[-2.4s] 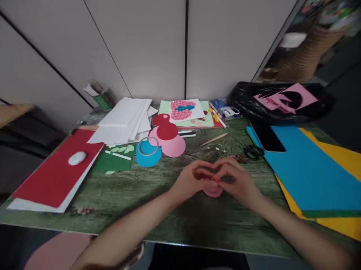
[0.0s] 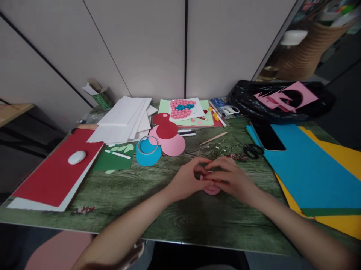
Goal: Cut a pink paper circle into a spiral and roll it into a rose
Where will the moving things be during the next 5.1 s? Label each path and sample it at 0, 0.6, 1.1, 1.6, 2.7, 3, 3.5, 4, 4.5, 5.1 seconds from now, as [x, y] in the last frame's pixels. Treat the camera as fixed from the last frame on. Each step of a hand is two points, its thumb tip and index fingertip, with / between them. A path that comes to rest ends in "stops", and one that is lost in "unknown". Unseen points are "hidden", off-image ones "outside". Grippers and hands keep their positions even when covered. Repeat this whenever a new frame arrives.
pink paper spiral: [212, 187] [211, 184] [208, 188] [209, 188] [206, 186] [208, 186] [207, 186] [205, 184] [208, 183] [207, 185]
left hand: [215, 185]/[212, 164] [222, 191]/[216, 170] [215, 185]/[212, 166] [219, 186]/[214, 170] [215, 191]/[213, 169] [218, 187]/[216, 170] [216, 185]/[212, 166] [213, 193]/[214, 170] [218, 187]/[215, 170] [215, 181]/[211, 164]
right hand: [211, 181]/[205, 180] [211, 181]/[218, 185] [212, 181]/[206, 178] [212, 182]/[214, 182] [211, 185]/[203, 183] [212, 181]/[213, 182] [213, 180]/[209, 178] [211, 186]/[204, 185] [211, 181]/[215, 183] [213, 179]/[204, 173]

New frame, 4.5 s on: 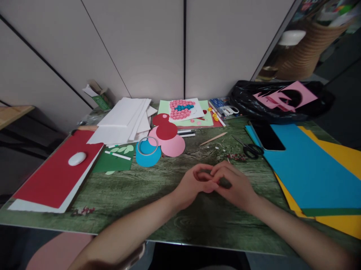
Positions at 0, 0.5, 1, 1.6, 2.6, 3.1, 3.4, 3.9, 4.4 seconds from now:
left hand: [218, 188]/[215, 171] [215, 182]/[210, 164] [217, 185]/[213, 168] [213, 180]/[210, 163] [215, 183]/[211, 166] [213, 185]/[210, 163] [216, 185]/[212, 163] [215, 181]/[211, 162] [212, 178]/[208, 161]
right hand: [211, 181]/[215, 184] [213, 179]/[204, 174] [211, 180]/[213, 181] [212, 178]/[205, 174] [211, 179]/[212, 178] [212, 179]/[204, 178] [212, 178]/[212, 179] [213, 177]/[213, 178] [212, 176]/[205, 172]

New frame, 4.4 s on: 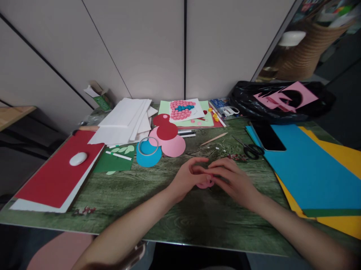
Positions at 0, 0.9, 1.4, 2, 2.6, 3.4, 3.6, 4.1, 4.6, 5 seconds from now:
pink paper spiral: [205, 182] [205, 182] [205, 182] [206, 176] [206, 178] [205, 181] [205, 180] [206, 175] [204, 172] [202, 171]
left hand: [213, 178]/[208, 161] [213, 180]/[209, 164] [213, 180]/[209, 164] [217, 185]/[213, 169] [214, 181]/[211, 164] [212, 178]/[207, 163] [213, 178]/[209, 164] [218, 185]/[214, 168] [215, 180]/[210, 165] [215, 182]/[211, 164]
right hand: [213, 176]/[205, 172] [212, 178]/[207, 174] [211, 179]/[202, 174] [211, 180]/[213, 181] [212, 178]/[205, 175] [214, 177]/[204, 171] [214, 177]/[203, 172] [212, 180]/[213, 181] [212, 177]/[212, 177] [211, 180]/[204, 175]

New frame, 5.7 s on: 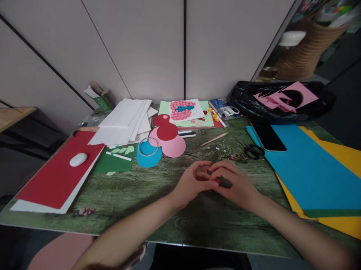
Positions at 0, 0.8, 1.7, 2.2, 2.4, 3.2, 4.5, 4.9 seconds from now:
left hand: [219, 186]/[212, 165] [217, 186]/[212, 163] [220, 188]/[215, 169] [214, 179]/[208, 161] [214, 182]/[209, 162] [217, 185]/[211, 166] [220, 188]/[215, 168] [220, 188]/[214, 168]
right hand: [212, 182]/[211, 180] [215, 183]/[207, 178] [212, 180]/[216, 184] [213, 179]/[207, 174] [213, 180]/[203, 173] [212, 181]/[215, 181] stops

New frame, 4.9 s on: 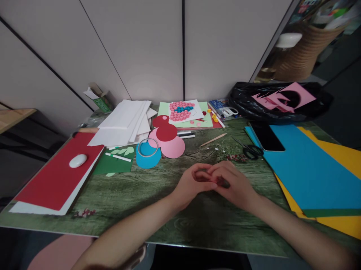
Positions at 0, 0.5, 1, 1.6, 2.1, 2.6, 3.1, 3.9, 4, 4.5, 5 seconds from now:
pink paper spiral: [208, 178] [203, 176] [203, 176] [207, 171] [202, 174] [207, 178] [202, 172] [204, 176] [202, 173] stops
right hand: [210, 182]/[214, 183] [212, 184]/[206, 183] [212, 184]/[207, 183] [211, 181]/[207, 178] [211, 180]/[204, 176] [210, 183]/[215, 185] [211, 180]/[203, 176] [209, 183]/[209, 183] [210, 182]/[205, 178] [210, 181]/[207, 180] [211, 181]/[205, 178]

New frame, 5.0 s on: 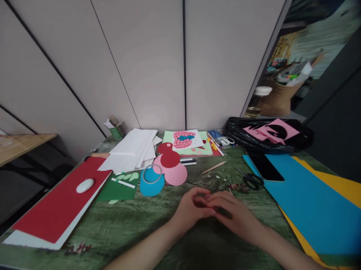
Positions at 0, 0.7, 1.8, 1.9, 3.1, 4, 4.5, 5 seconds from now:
pink paper spiral: [204, 202] [207, 205] [212, 205] [212, 205] [208, 205] [209, 203] [210, 204] [195, 185]
left hand: [217, 216]/[209, 195] [220, 219]/[213, 199] [217, 216]/[210, 194] [217, 215]/[210, 194] [213, 208]/[208, 195] [210, 203]/[206, 195] [210, 204]/[206, 196] [195, 185]/[193, 179]
right hand: [214, 211]/[208, 208] [212, 212]/[214, 214] [213, 209]/[212, 208] [213, 208]/[213, 209] [209, 208]/[206, 206] unknown

